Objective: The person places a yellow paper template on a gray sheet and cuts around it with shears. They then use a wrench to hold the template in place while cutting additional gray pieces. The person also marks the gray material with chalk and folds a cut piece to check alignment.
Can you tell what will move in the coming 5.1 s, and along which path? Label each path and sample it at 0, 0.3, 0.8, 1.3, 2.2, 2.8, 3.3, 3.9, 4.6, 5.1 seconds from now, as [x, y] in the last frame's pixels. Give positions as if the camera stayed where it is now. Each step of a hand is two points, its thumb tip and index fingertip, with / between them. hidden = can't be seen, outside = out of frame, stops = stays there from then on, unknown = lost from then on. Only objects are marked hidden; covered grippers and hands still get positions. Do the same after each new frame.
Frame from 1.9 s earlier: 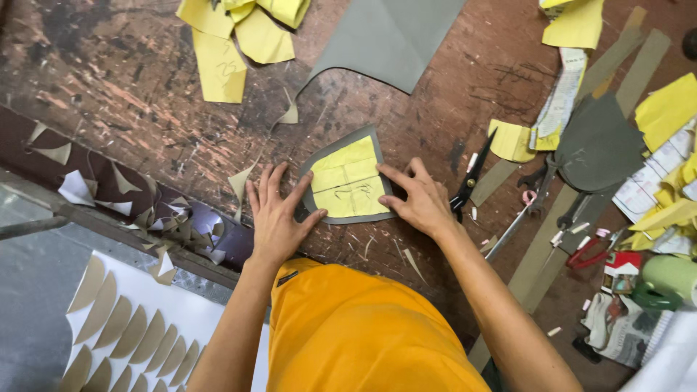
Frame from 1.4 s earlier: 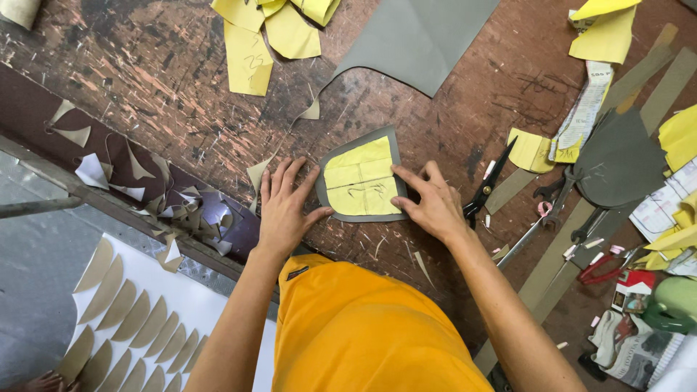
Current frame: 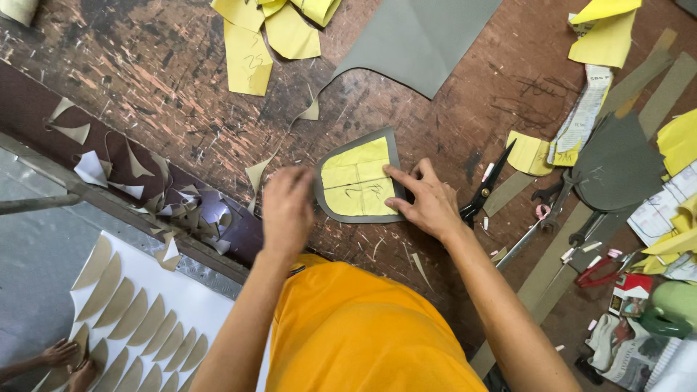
black tailor's shears: [485, 192] [485, 192] [485, 192] [460, 197] [413, 290] [400, 286] [396, 283] [395, 271] [394, 260] [392, 245]
left hand: [301, 193]/[312, 171] [364, 210]/[362, 176] [357, 211]/[363, 170] [356, 186]/[363, 151] [352, 218]/[360, 155] stops
right hand: [388, 207]/[387, 170] [372, 208]/[372, 174] [436, 238]/[464, 227] [432, 226]/[456, 221] [428, 336]/[416, 323] [408, 336]/[401, 318] [402, 327]/[397, 312] [401, 317]/[396, 301] [400, 304]/[395, 287] [400, 293]/[395, 278]

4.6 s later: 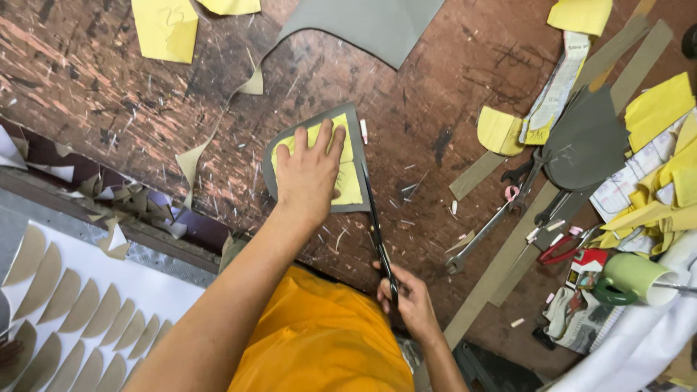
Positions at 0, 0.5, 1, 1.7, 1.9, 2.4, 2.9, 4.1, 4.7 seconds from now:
yellow paper template with center line: [326, 160] [326, 160] [326, 160] [326, 160] [326, 160] [326, 160] [326, 160] [327, 152] [412, 83]
rounded gray piece with beige backing: [320, 160] [320, 160] [320, 160] [320, 160] [320, 160] [320, 160] [320, 160] [323, 180] [336, 186]
black tailor's shears: [379, 240] [377, 224] [378, 220] [378, 204] [376, 201] [376, 191] [461, 180] [458, 169] [458, 169]
left hand: [328, 197]/[338, 126] [330, 197]/[338, 126] [331, 195]/[341, 124] [335, 199]/[341, 124] [335, 199]/[339, 125] [334, 200]/[340, 127] [337, 191]/[341, 137] [285, 156]/[273, 132] [289, 210]/[296, 194]
right hand: [382, 282]/[376, 264] [382, 271]/[376, 255] [381, 260]/[375, 244] [380, 243]/[373, 229] [380, 240]/[373, 226] [379, 229]/[373, 216] [446, 220]/[454, 209] [348, 156]/[350, 154] [358, 177]/[366, 155]

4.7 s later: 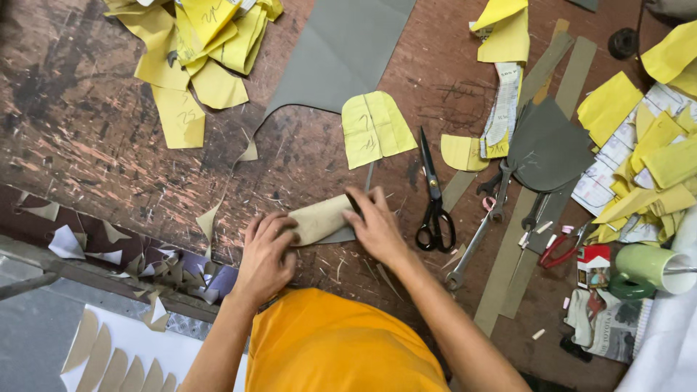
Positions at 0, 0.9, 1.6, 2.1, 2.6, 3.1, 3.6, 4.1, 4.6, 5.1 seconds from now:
rounded gray piece with beige backing: [323, 221] [328, 219] [324, 216] [325, 215] [327, 218] [324, 219] [323, 220] [325, 219] [316, 216] [323, 204]
left hand: [291, 249]/[295, 234] [321, 203]/[307, 187] [308, 220]/[303, 199] [331, 236]/[322, 213] [338, 240]/[328, 210] [343, 244]/[326, 209] [343, 243]/[325, 207] [340, 237]/[326, 199] [306, 244]/[325, 204] [315, 252]/[328, 229]
right hand: [347, 212]/[352, 193] [345, 233]/[346, 221] [336, 216]/[339, 212] [347, 258]/[344, 240] [355, 269]/[348, 245] [352, 275]/[350, 249] [363, 287]/[353, 255] [355, 269]/[360, 247] [340, 244]/[334, 235] [404, 217]/[407, 197]

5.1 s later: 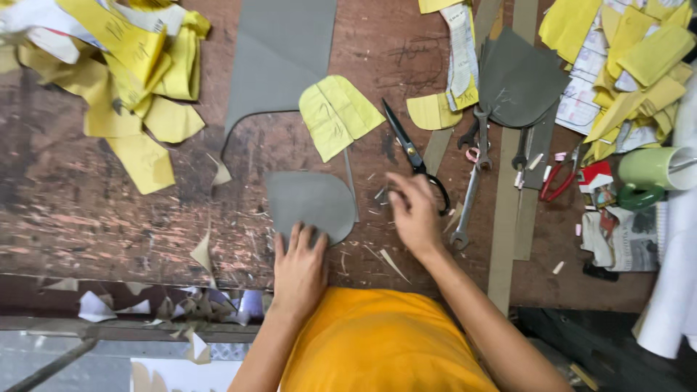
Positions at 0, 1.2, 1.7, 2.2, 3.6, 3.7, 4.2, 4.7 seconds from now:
rounded gray piece with beige backing: [311, 206] [285, 218] stops
black tailor's shears: [413, 156] [420, 158] [356, 263] [336, 309] [336, 303] [337, 303] [343, 301] [348, 295]
left hand: [316, 255]/[322, 229] [324, 233]/[322, 195] [319, 239]/[323, 204] [321, 243]/[326, 209] [321, 244]/[326, 209] [321, 245]/[327, 209] [321, 245]/[327, 208] [321, 244]/[322, 204]
right hand: [392, 196]/[389, 176] [424, 201]/[433, 182] [365, 317]/[352, 307] [328, 367]/[330, 348] [326, 357]/[330, 339] [328, 357]/[332, 340] [338, 354]/[341, 336] [348, 353]/[349, 330]

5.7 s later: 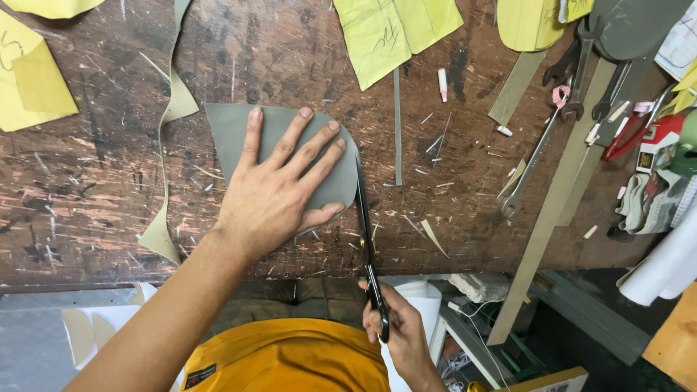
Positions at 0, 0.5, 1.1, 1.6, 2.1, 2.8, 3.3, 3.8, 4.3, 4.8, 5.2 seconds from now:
rounded gray piece with beige backing: [283, 161] [284, 159] [284, 157] [281, 161] [281, 161] [281, 161] [281, 161] [289, 155] [367, 213] [369, 180] [369, 180]
black tailor's shears: [368, 248] [368, 240] [374, 234] [373, 229] [456, 224] [550, 157] [496, 128] [508, 7] [515, 1] outside outside
white and pink chalk stick: [442, 85] [442, 85] [442, 85] [442, 85] [442, 85] [442, 85] [442, 85] [442, 85] [442, 85] [448, 80] [372, 188]
thin gray offcut strip: [397, 126] [397, 126] [397, 126] [397, 126] [397, 126] [440, 94] hidden hidden hidden hidden hidden
right hand: [370, 310]/[363, 285] [371, 305]/[364, 278] [379, 297]/[373, 268] [383, 296]/[376, 266] [447, 281]/[433, 263] [533, 213]/[512, 192] [496, 182]/[478, 164] [501, 76]/[513, 45] [512, 79]/[529, 45] [432, 81]/[432, 60] [369, 188]/[371, 179]

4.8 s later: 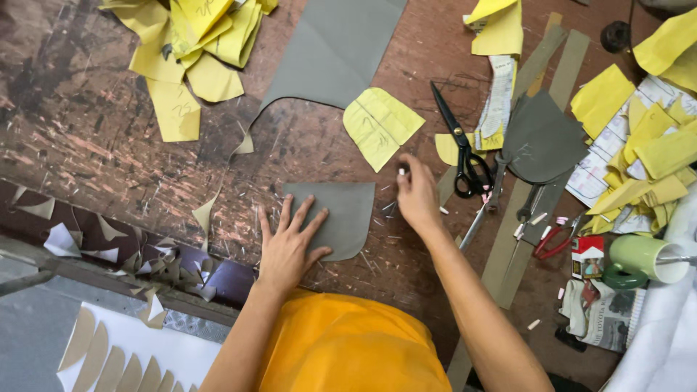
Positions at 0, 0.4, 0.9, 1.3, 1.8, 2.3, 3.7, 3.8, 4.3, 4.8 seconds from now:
white and pink chalk stick: [401, 172] [345, 231] [331, 242] [332, 230] [337, 235] [357, 235] [334, 213] [335, 212] [356, 234] [359, 243]
left hand: [331, 250]/[325, 209] [325, 246]/[335, 198] [325, 250]/[338, 196] [327, 250]/[338, 196] [326, 251]/[338, 196] [334, 248]/[343, 197] [331, 251]/[336, 184] [331, 251]/[335, 183] [344, 247]/[365, 200] [342, 250]/[363, 204]
right hand: [397, 174]/[398, 162] [347, 235]/[350, 230] [338, 243]/[338, 240] [338, 233]/[340, 229] [345, 237]/[348, 237] [360, 240]/[359, 235] [338, 218]/[339, 211] [339, 216]/[340, 209] [358, 235]/[359, 228] [364, 244]/[364, 240]

